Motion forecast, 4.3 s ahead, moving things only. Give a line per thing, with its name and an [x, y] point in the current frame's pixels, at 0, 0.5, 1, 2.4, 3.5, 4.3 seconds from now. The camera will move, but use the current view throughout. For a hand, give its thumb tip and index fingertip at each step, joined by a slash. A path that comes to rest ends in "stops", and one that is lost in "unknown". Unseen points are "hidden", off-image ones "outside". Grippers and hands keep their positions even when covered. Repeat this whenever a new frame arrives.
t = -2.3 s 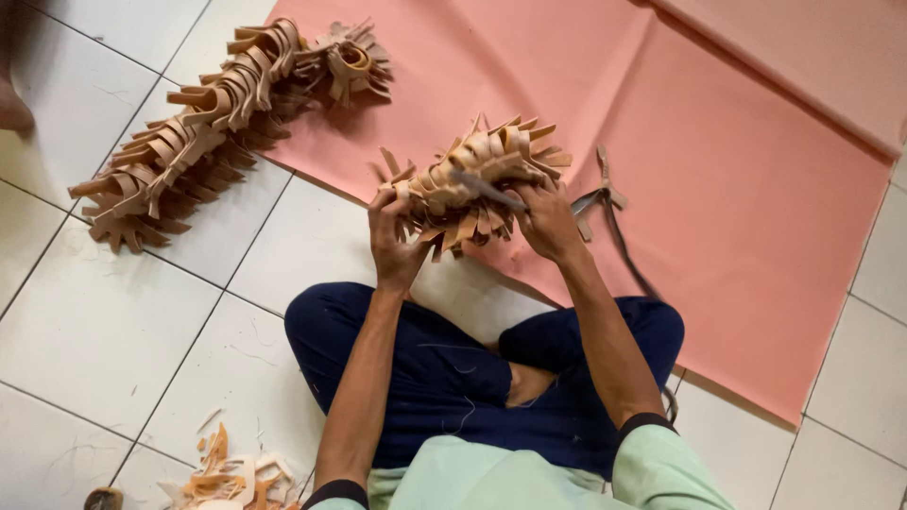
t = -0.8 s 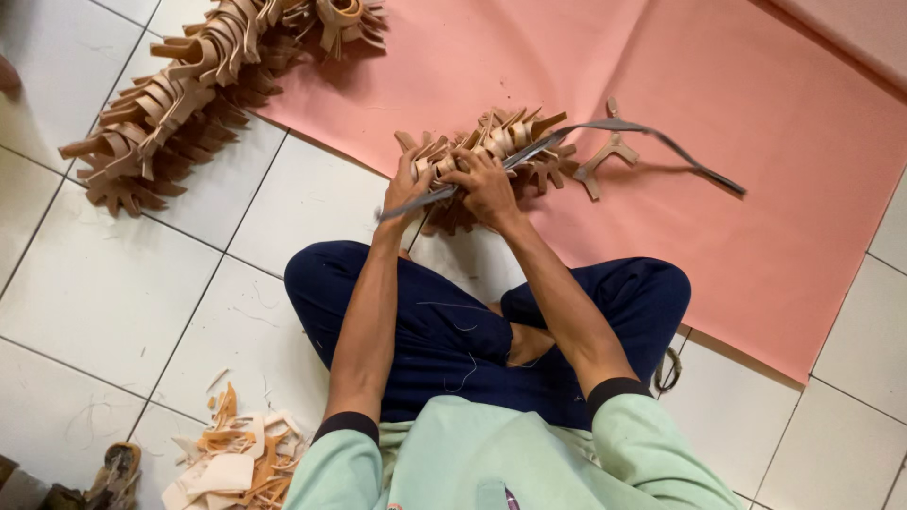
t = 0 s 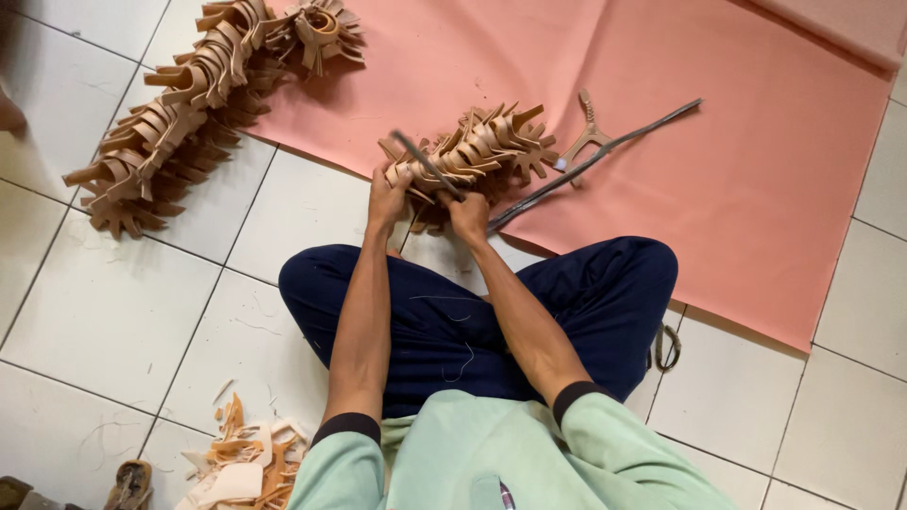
stack of tan sandal straps: [468, 159] [466, 158] [469, 157] [465, 177] stops
long gray cord: [546, 188] [648, 187] [674, 167] [629, 200] [607, 214] [601, 221]
left hand: [415, 158]/[393, 143] [417, 155]/[378, 167] [422, 168]/[414, 180] [449, 192]/[447, 182] [461, 207]/[458, 190] [457, 204]/[455, 190]
right hand: [427, 178]/[443, 186] [655, 177]/[679, 157] [577, 106]/[578, 114] [482, 181]/[468, 179] [472, 182]/[463, 178] [466, 181]/[452, 183]

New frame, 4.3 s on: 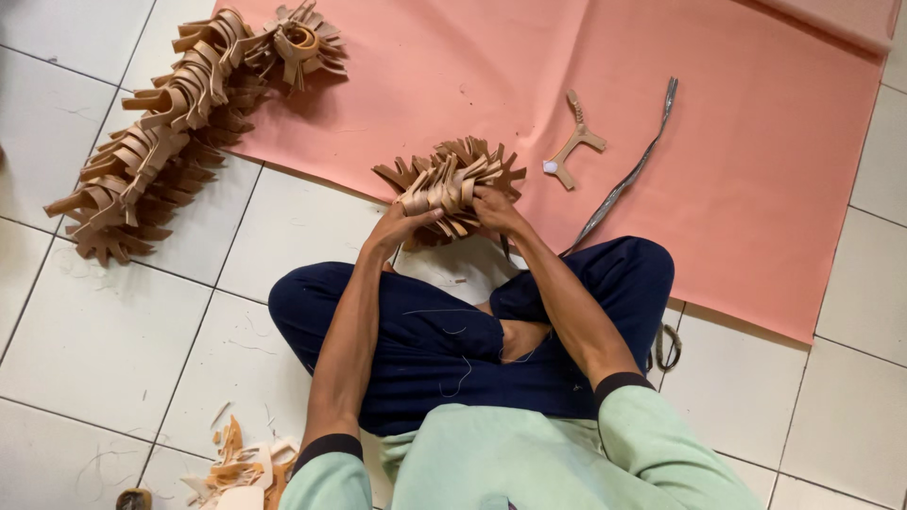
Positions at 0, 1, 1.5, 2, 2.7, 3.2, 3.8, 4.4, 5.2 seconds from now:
stack of tan sandal straps: [448, 188] [445, 188] [439, 188] [436, 187] [543, 145] [532, 162] stops
long gray cord: [592, 224] [586, 235] [578, 204] [579, 194] [618, 143] [675, 145] [598, 148] [591, 148] [616, 150]
left hand: [446, 213]/[443, 198] [410, 175]/[425, 180] [374, 185]/[375, 201] [346, 188]/[333, 194] [433, 129]/[421, 126] [409, 168]/[408, 161] [368, 160]/[353, 157] [394, 189]/[391, 158] [396, 196]/[393, 172]
right hand: [454, 189]/[439, 192] [465, 188]/[457, 182] [477, 191]/[479, 177] [498, 190]/[499, 189] [625, 139]/[632, 124] [765, 148]/[794, 133] [425, 224]/[427, 203] [430, 250]/[430, 238] [439, 251]/[439, 241]

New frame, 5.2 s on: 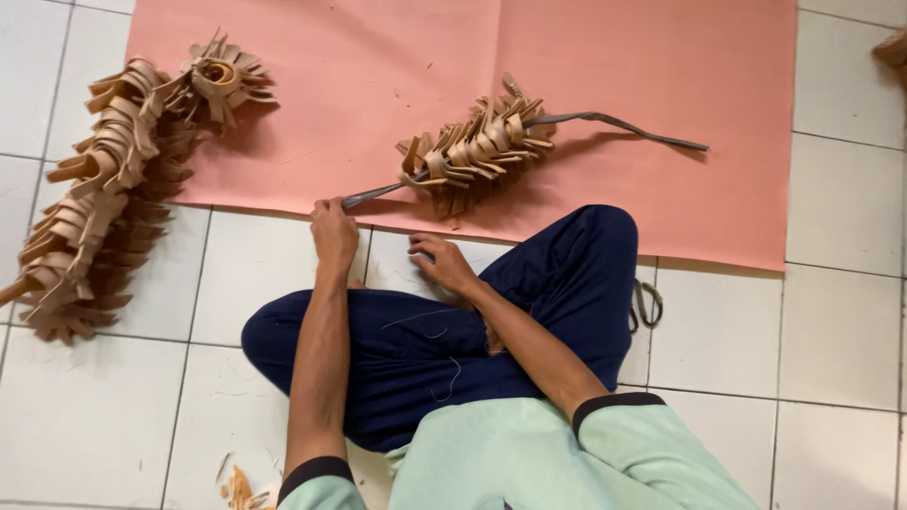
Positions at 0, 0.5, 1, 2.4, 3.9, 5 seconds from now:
stack of tan sandal straps: [475, 149] [475, 149] [475, 149] [475, 149] [475, 149] [513, 127]
long gray cord: [553, 119] [541, 115] [541, 115] [584, 106] [589, 101] [618, 109]
small bunch of tan sandal straps: [222, 79] [222, 79] [219, 82] [347, 186] [412, 174] [422, 178]
left hand: [349, 208]/[341, 185] [285, 139]/[255, 101] [246, 88]/[219, 87] [320, 184]/[340, 193] [384, 181]/[404, 187] [386, 180]/[384, 190]
right hand: [403, 254]/[400, 244] [392, 257]/[390, 247] [393, 260]/[390, 249] [465, 130]/[475, 120] [422, 165]/[419, 170] [573, 75]/[575, 71]

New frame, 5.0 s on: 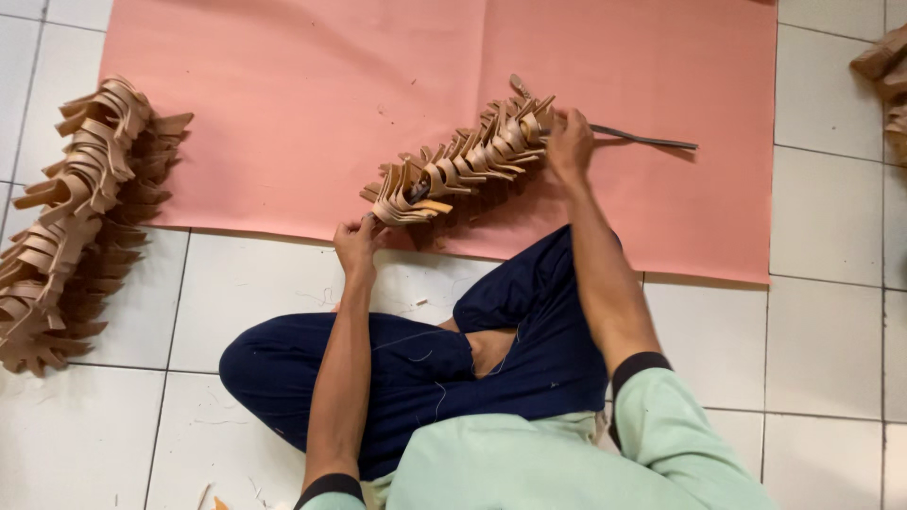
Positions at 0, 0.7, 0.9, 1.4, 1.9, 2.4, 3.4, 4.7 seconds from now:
stack of tan sandal straps: [496, 144] [493, 146] [513, 135] [569, 157] [552, 159] stops
long gray cord: [598, 130] [608, 140] [597, 96] [658, 138] [696, 157] [602, 160] stops
small bunch of tan sandal straps: [405, 195] [409, 183] [429, 177] [479, 185] [468, 182] [459, 186] stops
stack of tan sandal straps: [45, 276] [45, 276] [45, 276] [45, 276] [45, 276] [45, 276] [39, 272] [103, 311]
left hand: [367, 200]/[365, 210] [374, 176]/[394, 188] [381, 149]/[400, 172] [436, 156]/[451, 171] [427, 166]/[452, 181] [388, 192]/[381, 203] [13, 277]/[39, 302] [125, 321]/[105, 332]
right hand: [554, 96]/[555, 92] [531, 102]/[529, 103] [584, 73]/[589, 82] [655, 108]/[657, 106] [611, 137]/[619, 133] [480, 242]/[482, 236] [251, 275]/[255, 267] [185, 285]/[153, 259]

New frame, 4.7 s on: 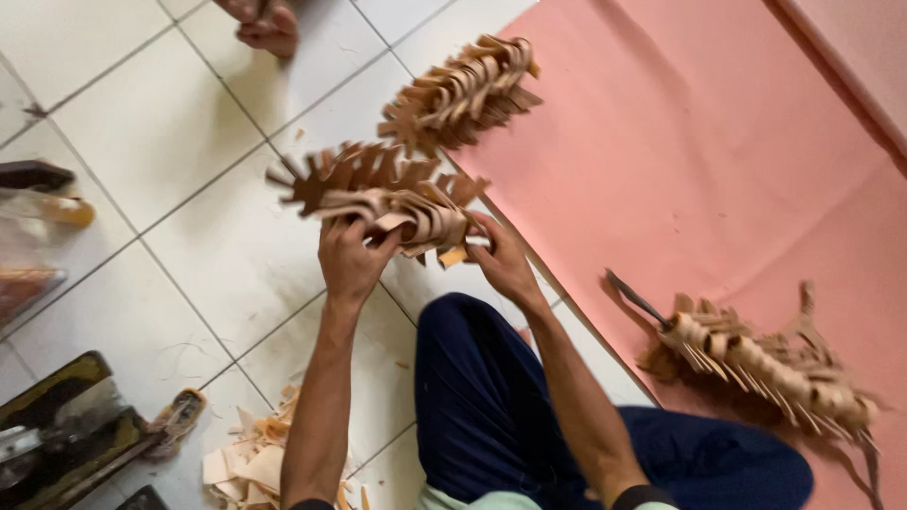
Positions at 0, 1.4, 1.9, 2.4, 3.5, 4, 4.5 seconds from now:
stack of tan sandal straps: [394, 210] [571, 272] [557, 277] [532, 272] [517, 272] [594, 270] [596, 269]
left hand: [403, 231]/[382, 225] [539, 305]/[527, 269] [523, 290]/[527, 272] [473, 249]/[462, 234] [477, 264]/[474, 229] [573, 269]/[549, 229] [572, 271]/[557, 235]
right hand: [461, 242]/[457, 204] [595, 280]/[596, 286] [574, 290]/[572, 298] [594, 279]/[587, 290] [530, 281]/[527, 281] [608, 275]/[606, 271] [598, 276]/[599, 275]

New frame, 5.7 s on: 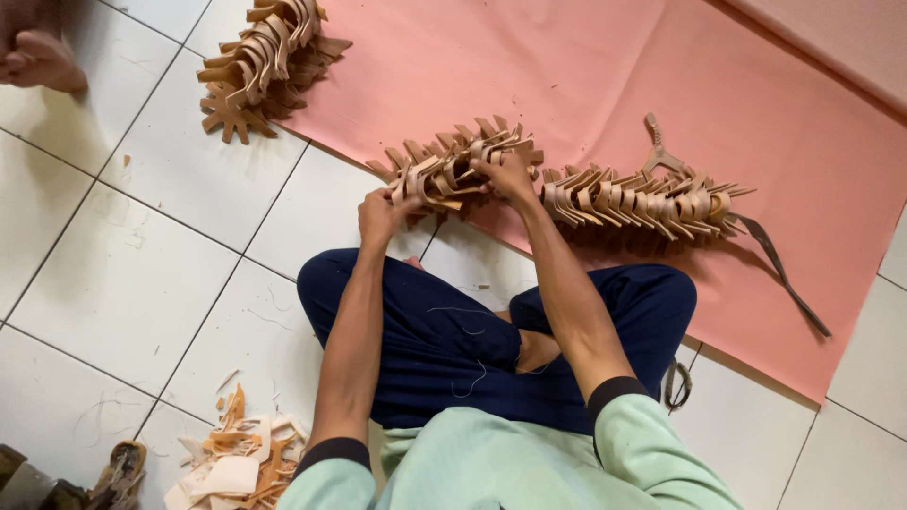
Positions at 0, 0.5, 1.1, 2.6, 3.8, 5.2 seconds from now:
stack of tan sandal straps: [451, 170] [450, 172] [458, 173] [461, 173] [464, 174] [429, 181]
left hand: [428, 194]/[407, 193] [432, 178]/[419, 189] [435, 182]/[419, 197] [446, 168]/[437, 188] [466, 188]/[457, 191] [428, 184]/[415, 185]
right hand: [460, 153]/[463, 161] [467, 157]/[471, 162] [461, 166]/[469, 160] [462, 180]/[458, 171] [467, 166]/[476, 163] [491, 162]/[492, 163]

